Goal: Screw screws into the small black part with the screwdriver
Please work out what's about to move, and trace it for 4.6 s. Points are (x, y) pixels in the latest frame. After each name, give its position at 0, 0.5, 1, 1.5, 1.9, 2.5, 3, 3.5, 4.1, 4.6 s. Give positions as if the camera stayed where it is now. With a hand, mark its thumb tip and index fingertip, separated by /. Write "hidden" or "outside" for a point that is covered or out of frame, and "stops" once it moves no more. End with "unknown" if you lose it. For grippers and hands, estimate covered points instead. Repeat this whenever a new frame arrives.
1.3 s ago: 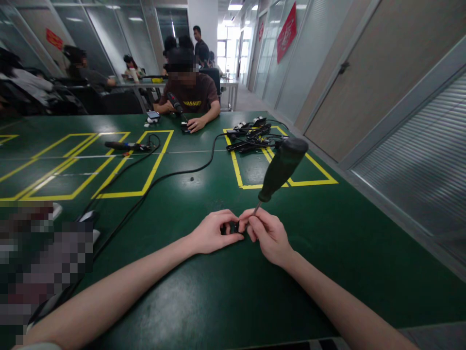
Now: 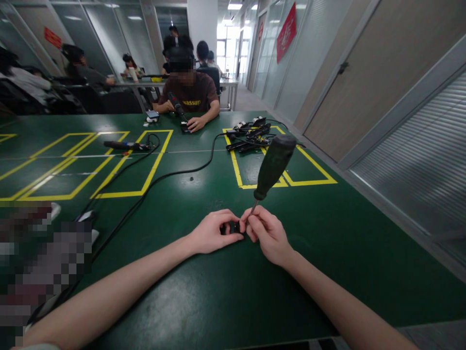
screwdriver with black and green handle: (269, 173) (273, 173) (272, 175) (271, 174) (271, 174) (273, 173) (282, 180) (289, 180) (285, 179) (280, 176)
right hand: (249, 216)/(242, 222) (249, 215)/(241, 228) (245, 218)/(237, 225) (247, 217)/(245, 236) (248, 217)/(243, 236) (247, 217)/(241, 235) (245, 218)/(244, 223) (249, 216)/(252, 222) (246, 217)/(247, 224) (246, 215)/(244, 224)

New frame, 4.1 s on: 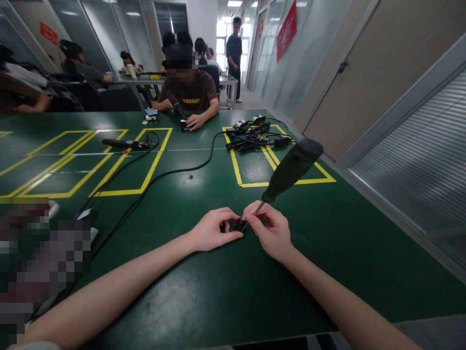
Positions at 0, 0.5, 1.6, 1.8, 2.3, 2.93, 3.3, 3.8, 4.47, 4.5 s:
screwdriver with black and green handle: (285, 177) (279, 174) (284, 172) (284, 172) (286, 172) (294, 175) (296, 175) (285, 170) (274, 176) (274, 176)
right hand: (246, 215)/(246, 222) (246, 213)/(244, 222) (254, 213)/(243, 223) (255, 212)/(243, 224) (255, 212)/(241, 223) (255, 212)/(239, 223) (256, 212)/(235, 218) (250, 212)/(240, 206) (244, 216)/(251, 220) (245, 216)/(251, 220)

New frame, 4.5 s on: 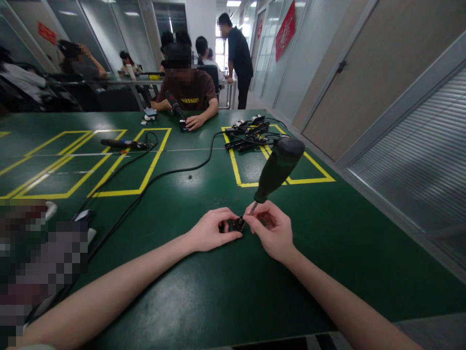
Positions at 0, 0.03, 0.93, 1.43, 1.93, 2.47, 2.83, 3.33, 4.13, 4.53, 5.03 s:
screwdriver with black and green handle: (273, 176) (273, 176) (265, 172) (273, 171) (280, 169) (292, 177) (285, 170) (276, 170) (273, 173) (273, 171) (276, 171)
right hand: (243, 216)/(250, 220) (243, 216)/(250, 221) (246, 214)/(242, 213) (247, 214)/(243, 220) (247, 213)/(247, 211) (249, 213)/(243, 216) (247, 212)/(248, 212) (250, 213)/(239, 216) (242, 216)/(237, 223) (243, 215)/(236, 223) (245, 215)/(239, 228)

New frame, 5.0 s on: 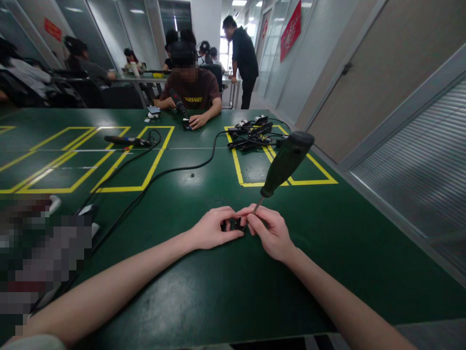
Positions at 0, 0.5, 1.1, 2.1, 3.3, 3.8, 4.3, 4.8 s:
screwdriver with black and green handle: (280, 171) (280, 170) (280, 168) (288, 175) (276, 174) (265, 169) (273, 169) (282, 169)
right hand: (248, 214)/(242, 227) (249, 214)/(237, 222) (251, 213)/(234, 218) (247, 214)/(234, 223) (241, 218)/(248, 211) (244, 217)/(244, 216) (248, 213)/(244, 212) (253, 213)/(244, 209)

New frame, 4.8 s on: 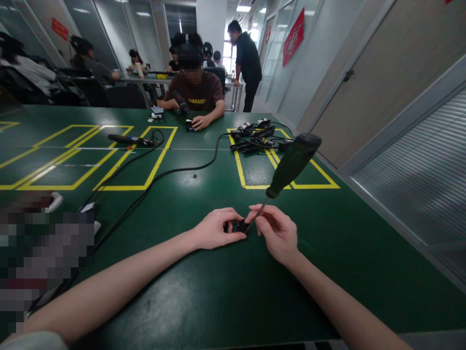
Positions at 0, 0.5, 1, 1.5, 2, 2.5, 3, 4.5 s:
screwdriver with black and green handle: (286, 172) (285, 172) (280, 181) (285, 171) (295, 173) (280, 174) (287, 176) (291, 172)
right hand: (255, 215)/(247, 211) (256, 213)/(250, 208) (250, 217)/(243, 220) (257, 213)/(245, 219) (257, 213)/(256, 218) (256, 214)/(249, 212) (257, 215)/(248, 219) (260, 211)/(254, 217)

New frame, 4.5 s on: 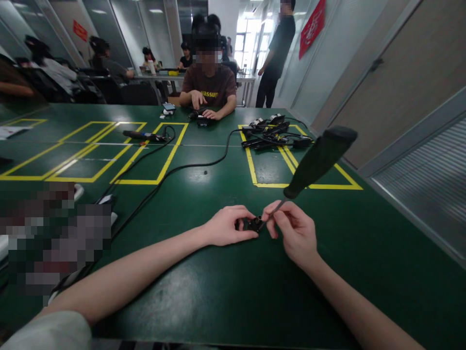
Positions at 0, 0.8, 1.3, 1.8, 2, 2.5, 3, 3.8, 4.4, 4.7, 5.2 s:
screwdriver with black and green handle: (311, 169) (323, 169) (320, 175) (318, 170) (309, 167) (317, 171) (312, 169) (309, 166) (311, 167) (333, 178) (316, 164)
right hand: (275, 210)/(268, 215) (275, 209)/(274, 215) (273, 213)/(274, 216) (273, 213)/(273, 215) (274, 212)/(267, 214) (265, 216)/(268, 214) (267, 214)/(268, 215) (273, 210)/(264, 215) (272, 212)/(267, 215) (268, 215)/(262, 218) (270, 213)/(266, 206)

